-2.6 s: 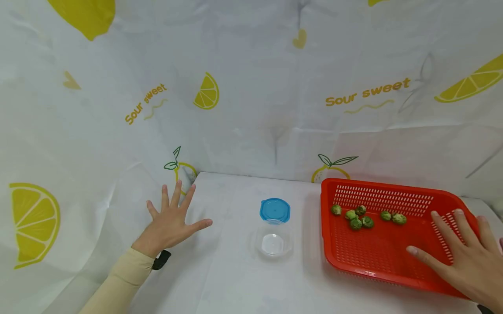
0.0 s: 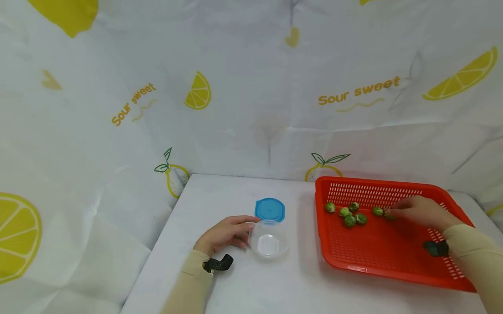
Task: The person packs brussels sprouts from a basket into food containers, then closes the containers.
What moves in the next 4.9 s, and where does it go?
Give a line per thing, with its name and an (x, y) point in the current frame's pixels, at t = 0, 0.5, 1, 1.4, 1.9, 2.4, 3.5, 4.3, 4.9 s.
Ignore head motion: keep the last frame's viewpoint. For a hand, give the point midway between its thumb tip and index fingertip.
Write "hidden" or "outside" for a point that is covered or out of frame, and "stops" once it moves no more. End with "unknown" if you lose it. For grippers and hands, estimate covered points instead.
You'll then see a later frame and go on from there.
pale green brussels sprout: (390, 214) (389, 213) (391, 214) (388, 211) (345, 209) (283, 220) (259, 235) (259, 243) (259, 243)
right hand: (400, 213) (398, 215) (400, 216) (396, 213) (350, 213) (288, 222) (265, 239) (266, 238) (341, 209)

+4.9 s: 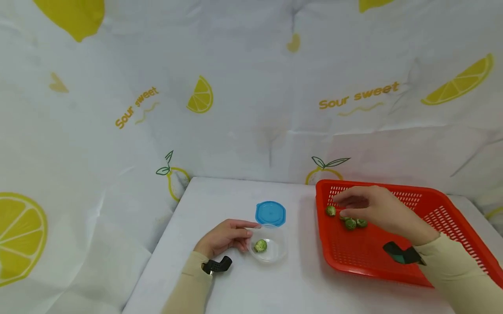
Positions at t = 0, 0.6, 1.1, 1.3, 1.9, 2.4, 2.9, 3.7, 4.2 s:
green brussels sprout: (378, 214) (378, 214) (378, 214) (378, 215) (378, 217) (379, 212) (380, 211) (288, 229) (266, 242)
right hand: (342, 211) (388, 210) (391, 215) (390, 217) (387, 218) (387, 214) (384, 213) (293, 231) (270, 245)

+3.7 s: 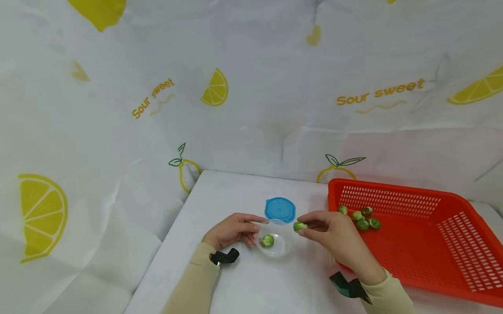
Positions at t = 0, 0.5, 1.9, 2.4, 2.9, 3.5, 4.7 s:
green brussels sprout: (299, 227) (276, 239) (275, 245) stops
right hand: (305, 229) (280, 241) (277, 248) (307, 231) (365, 209) (384, 218) (383, 222)

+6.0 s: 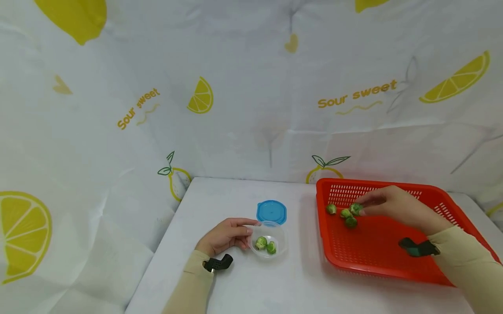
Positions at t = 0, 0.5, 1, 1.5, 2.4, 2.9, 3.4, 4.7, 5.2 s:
dark green brussels sprout: (357, 209) (314, 210) (274, 225) (269, 230) stops
right hand: (363, 211) (320, 211) (281, 225) (275, 231) (274, 230) (274, 229) (307, 209) (366, 209) (364, 208)

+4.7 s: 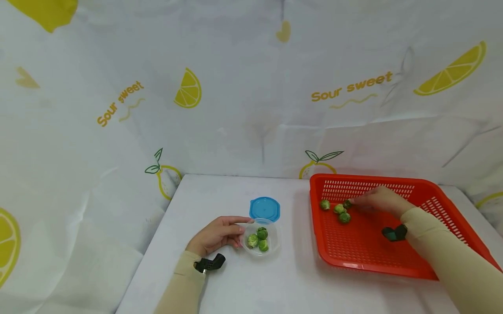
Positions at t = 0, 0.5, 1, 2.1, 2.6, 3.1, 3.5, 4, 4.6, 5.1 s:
small mottled brussels sprout: (347, 204) (347, 205) (354, 205) (334, 209) (273, 227) (259, 235) (258, 241) (256, 246) stops
right hand: (360, 204) (358, 203) (361, 205) (338, 208) (281, 226) (264, 239) (262, 243) (262, 243) (294, 225) (346, 201)

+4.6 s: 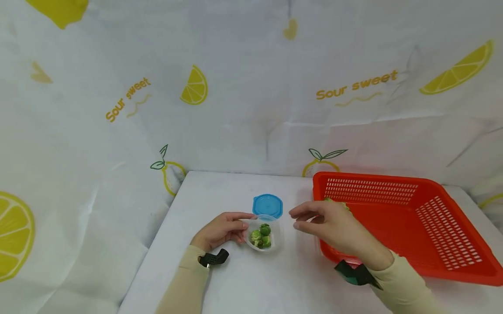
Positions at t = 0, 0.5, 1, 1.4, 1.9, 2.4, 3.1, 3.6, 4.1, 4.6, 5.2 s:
round green brussels sprout: (347, 215) (347, 215) (347, 215) (347, 215) (348, 215) (348, 215) (362, 207) (368, 206) (334, 209) (282, 216) (268, 224)
right hand: (298, 221) (349, 199) (357, 208) (356, 213) (355, 215) (355, 217) (367, 209) (372, 207) (339, 210) (289, 216) (274, 224)

